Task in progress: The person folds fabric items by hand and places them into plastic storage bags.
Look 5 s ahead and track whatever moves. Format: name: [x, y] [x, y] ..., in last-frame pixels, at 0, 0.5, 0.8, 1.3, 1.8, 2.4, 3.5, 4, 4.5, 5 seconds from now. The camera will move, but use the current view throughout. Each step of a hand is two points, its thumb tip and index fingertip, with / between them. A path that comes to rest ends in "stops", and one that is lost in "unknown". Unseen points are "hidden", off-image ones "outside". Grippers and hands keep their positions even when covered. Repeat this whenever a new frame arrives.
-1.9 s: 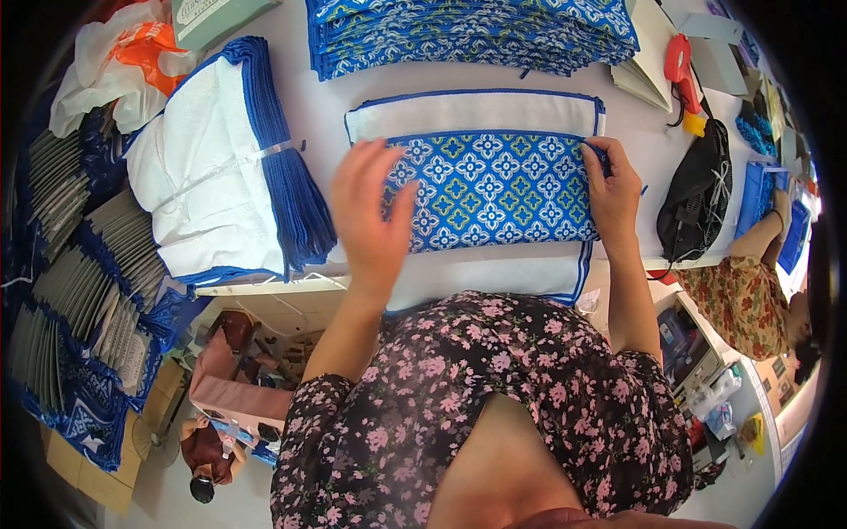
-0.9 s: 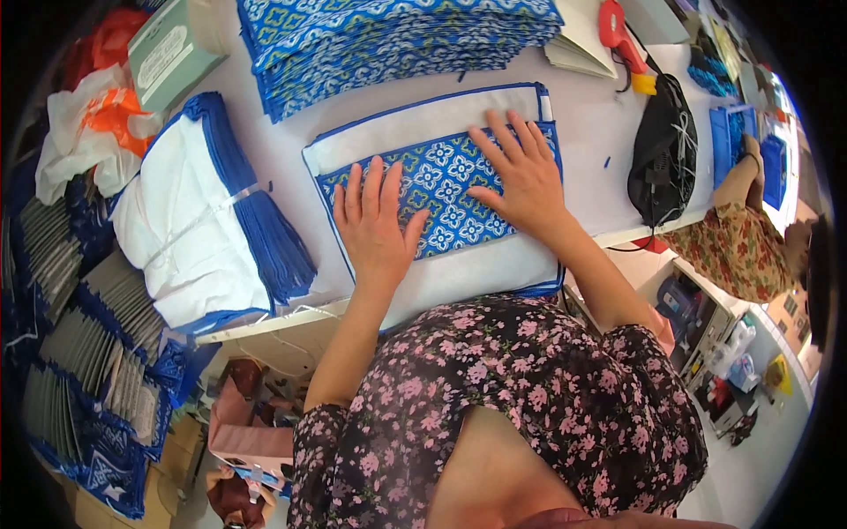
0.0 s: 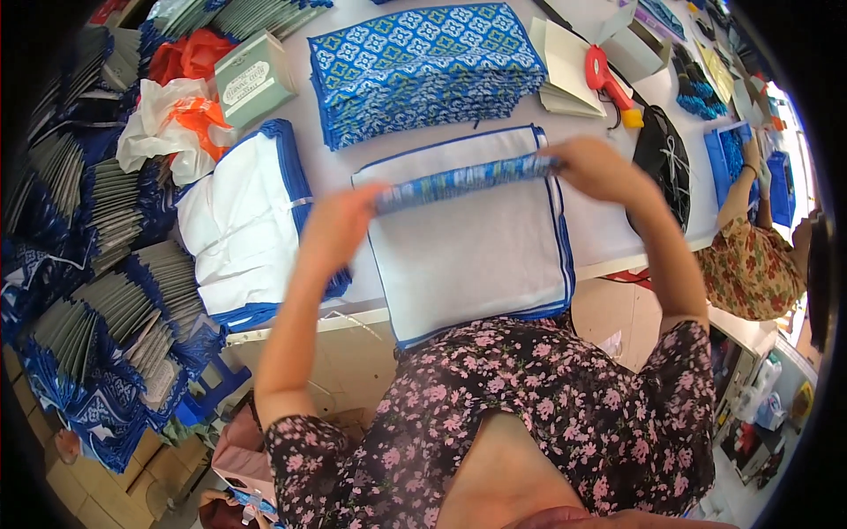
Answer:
blue patterned cloth with white back: [463, 180] [412, 27] [426, 75] stops
blue patterned cloth with white back: [468, 241] [468, 241] [468, 241] [434, 217] [430, 200] [447, 239] hidden [460, 229] [472, 223] [462, 204]
left hand: [366, 209]/[388, 189] [317, 83]/[349, 57] [325, 169]/[327, 132] [399, 318]/[405, 301] [374, 287]/[377, 282] [359, 246]/[359, 238] [377, 240]/[358, 219] [450, 247]/[432, 208] [451, 245]/[436, 209] [386, 252]/[408, 233]
right hand: [557, 174]/[537, 157] [541, 41]/[498, 18] [547, 128]/[533, 94] [527, 271]/[527, 264] [537, 237]/[532, 230] [535, 201]/[537, 197] unknown

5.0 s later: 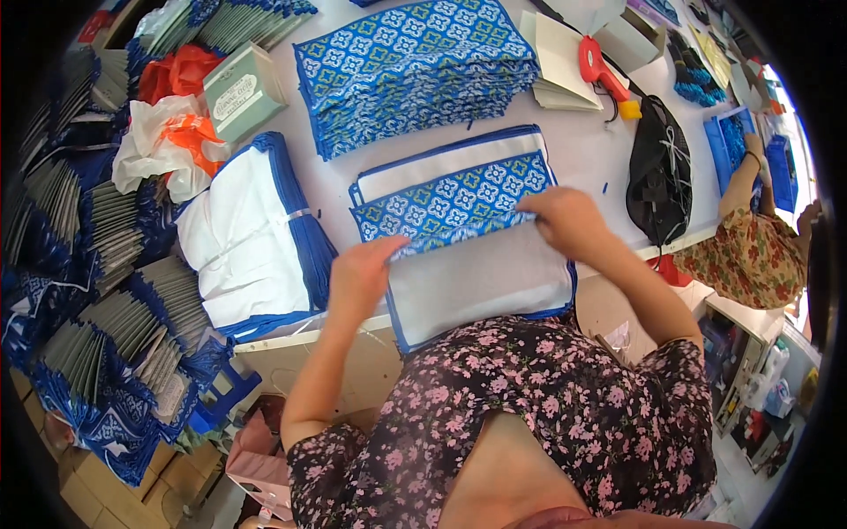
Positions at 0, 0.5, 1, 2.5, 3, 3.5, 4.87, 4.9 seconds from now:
blue patterned cloth with white back: [454, 205] [398, 10] hidden hidden hidden hidden hidden hidden
blue patterned cloth with white back: [476, 275] [476, 275] [476, 275] [451, 223] [450, 210] [463, 215] [439, 223] [439, 224]
left hand: [381, 256]/[402, 236] [264, 68]/[298, 31] [357, 279]/[358, 261] [397, 307]/[398, 302] [376, 276]/[379, 272] [403, 295]/[394, 277] [363, 220]/[344, 209] [363, 219]/[344, 209]
right hand: [544, 223]/[522, 203] [553, 11]/outside [524, 272]/[521, 252] [557, 260]/[551, 256] [548, 259]/[545, 246] [560, 246]/[564, 240] [538, 174]/[544, 166] [538, 174]/[543, 165]

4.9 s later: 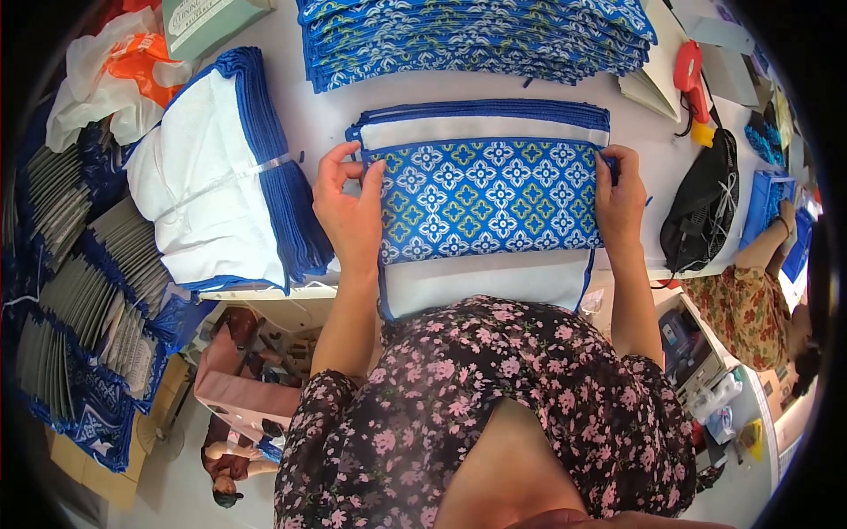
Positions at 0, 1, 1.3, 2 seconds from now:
blue patterned cloth with white back: [484, 196] [524, 193] [532, 188] [535, 160]
left hand: [380, 167]/[356, 150] [507, 214]/[494, 165] [517, 210]/[507, 162] [411, 192]/[445, 165]
right hand: [597, 159]/[605, 152] [598, 174]/[615, 145] [560, 193]/[585, 140] [625, 195]/[603, 166]

